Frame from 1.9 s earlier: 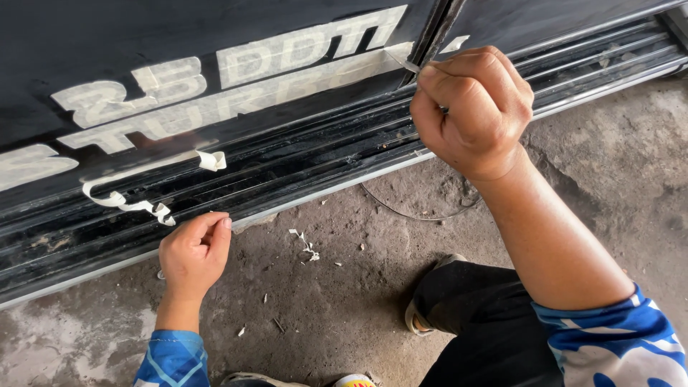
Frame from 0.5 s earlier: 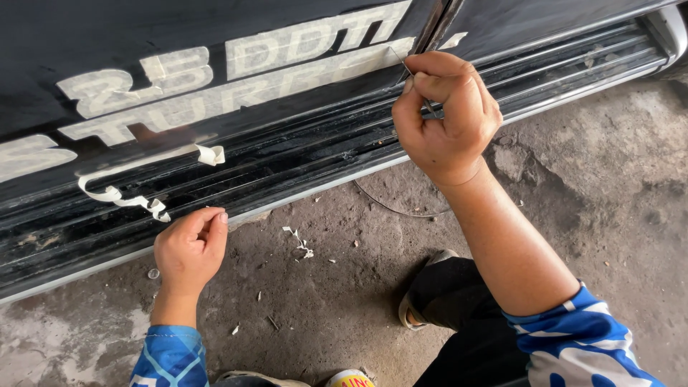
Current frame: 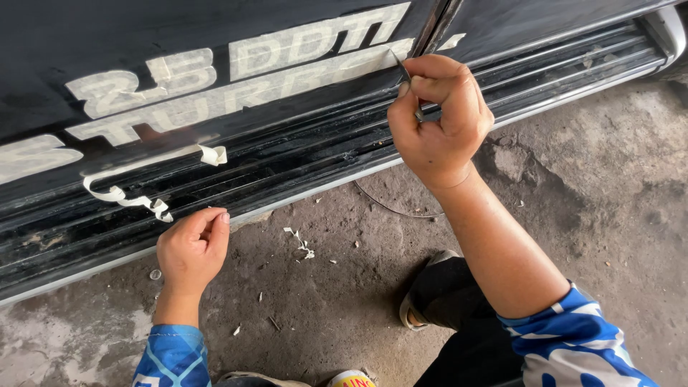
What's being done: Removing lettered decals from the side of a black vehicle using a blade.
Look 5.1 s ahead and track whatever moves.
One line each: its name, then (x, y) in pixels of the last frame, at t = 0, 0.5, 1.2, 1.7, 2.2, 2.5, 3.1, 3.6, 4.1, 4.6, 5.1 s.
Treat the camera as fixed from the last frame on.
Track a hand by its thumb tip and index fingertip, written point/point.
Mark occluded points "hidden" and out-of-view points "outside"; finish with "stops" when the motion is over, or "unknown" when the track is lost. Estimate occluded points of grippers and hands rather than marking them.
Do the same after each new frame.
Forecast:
thin metal cutter blade: (406, 74) (400, 78) (391, 82) (387, 85) (381, 90) (376, 94) (420, 87) (469, 61) (432, 45) (444, 57) (428, 60)
small masking tape scrap: (406, 43) (406, 43) (406, 43) (406, 43) (406, 43) (406, 43) (406, 43) (406, 43) (406, 43) (406, 43) (405, 59)
right hand: (416, 81)/(422, 86) (399, 91)/(415, 94) (384, 94)/(405, 105) (379, 98)/(396, 104) (373, 104)/(392, 108) (367, 108)/(386, 112) (415, 95)/(432, 91) (472, 52)/(473, 35) (453, 38)/(447, 33) (428, 49)/(455, 52) (420, 60)/(454, 69)

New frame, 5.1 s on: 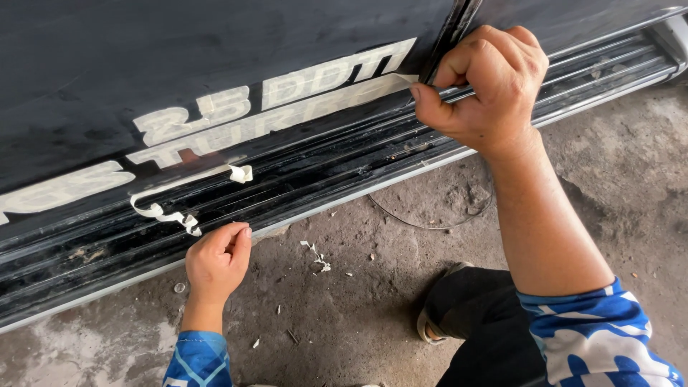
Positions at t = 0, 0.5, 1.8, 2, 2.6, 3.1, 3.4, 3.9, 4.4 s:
thin metal cutter blade: (431, 77) hidden (433, 68) (430, 70) (433, 78) (442, 78) (448, 77) (427, 80) (431, 78)
small masking tape scrap: (409, 78) (399, 113) hidden hidden hidden hidden hidden hidden hidden
left hand: (247, 228)/(244, 225) (247, 226)/(244, 223) (248, 249)/(255, 241) (256, 252)/(263, 248) (262, 256)/(266, 251) stops
right hand: (424, 77)/(456, 86) (411, 103)/(448, 109) (446, 71)/(453, 67) (442, 68)/(446, 63) (422, 87)/(435, 76) (408, 104)/(436, 105) (422, 74)/(450, 68) (409, 85)/(433, 76) (402, 83)/(439, 73)

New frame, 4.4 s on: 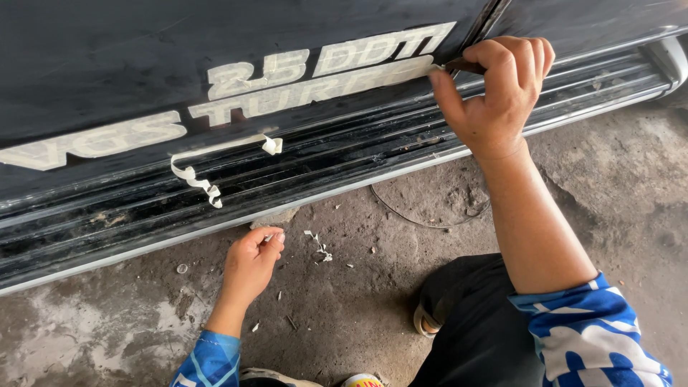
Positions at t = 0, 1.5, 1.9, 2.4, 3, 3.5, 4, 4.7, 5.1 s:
thin metal cutter blade: (463, 67) (494, 74) (326, 213) (370, 159) (427, 89) (423, 86) (420, 89) (473, 92) (460, 98)
left hand: (282, 237)/(282, 232) (287, 237)/(285, 232) (304, 242)/(297, 217) (309, 246)/(295, 251) (291, 246)/(281, 249) (292, 249)/(283, 251) (292, 251)/(283, 252) stops
right hand: (434, 71)/(471, 62) (492, 75)/(511, 72) (333, 216)/(329, 206) (343, 220)/(318, 221) (436, 80)/(450, 83) (431, 76)/(446, 87) (422, 79)/(441, 89) (442, 77)/(476, 44) (438, 78)/(447, 86)

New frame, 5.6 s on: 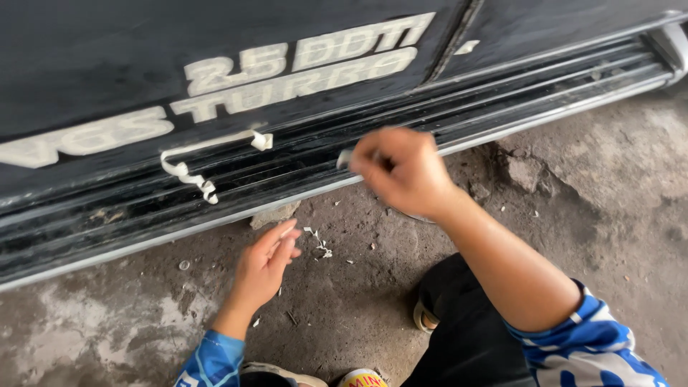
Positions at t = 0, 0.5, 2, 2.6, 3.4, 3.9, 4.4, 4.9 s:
thin metal cutter blade: (381, 161) (316, 237) (320, 242) hidden hidden hidden hidden hidden
narrow masking tape offcut: (344, 159) (305, 234) hidden hidden hidden hidden hidden hidden
left hand: (290, 240)/(294, 220) (303, 236)/(314, 232) (304, 234)/(310, 233) (303, 235)/(295, 237) unknown
right hand: (356, 162)/(358, 159) (314, 244)/(310, 232) (321, 243)/(306, 233) (358, 217)/(350, 204) (364, 219)/(355, 199) (359, 226)/(346, 205) (363, 216)/(367, 204) (371, 230)/(372, 218)

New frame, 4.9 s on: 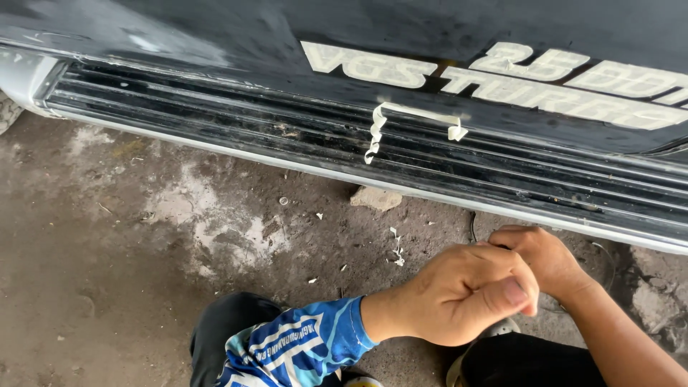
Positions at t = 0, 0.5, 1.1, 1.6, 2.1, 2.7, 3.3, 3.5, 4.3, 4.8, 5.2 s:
left hand: (528, 292)/(514, 319) (538, 250)/(514, 253) (450, 113)/(394, 55) (477, 112)/(431, 56) (427, 83)/(406, 48) (416, 83)/(395, 48) (451, 107)/(395, 57) (423, 97)/(391, 51) (408, 90)/(375, 46) (407, 89)/(373, 46) (356, 73)/(320, 37)
right hand: (490, 263)/(496, 254) (487, 259)/(486, 251) (462, 256)/(464, 237) (463, 266)/(464, 248) (458, 267)/(461, 252) (457, 267)/(459, 251) (457, 269)/(457, 252) (457, 269)/(457, 253) (459, 269)/(461, 254) stops

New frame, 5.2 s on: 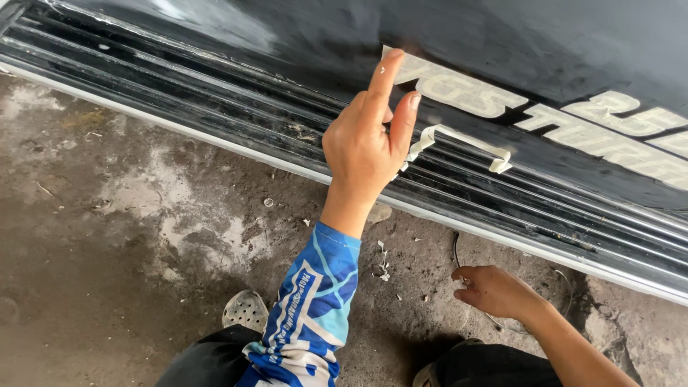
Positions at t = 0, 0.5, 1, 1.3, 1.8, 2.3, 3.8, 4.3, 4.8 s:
left hand: (419, 94)/(395, 50) (437, 102)/(389, 50) (389, 92)/(391, 90) (390, 94)/(385, 88) (408, 80)/(395, 63) (411, 70)/(400, 59) (395, 55)/(392, 59) (400, 66)/(393, 56) (401, 69)/(396, 70)
right hand: (456, 294)/(454, 276) (458, 287)/(466, 282) (451, 273)/(463, 289) (454, 294)/(464, 293) (465, 293)/(454, 277) (458, 297)/(452, 279) stops

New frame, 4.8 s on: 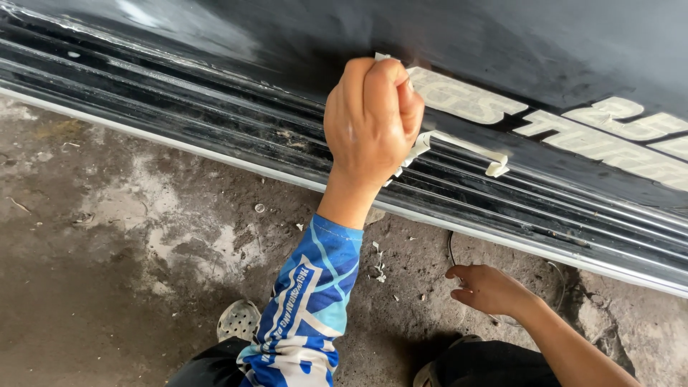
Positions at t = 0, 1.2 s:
triangular masking tape piece: (410, 73) (410, 89)
left hand: (402, 72)/(397, 74) (414, 100)/(404, 96)

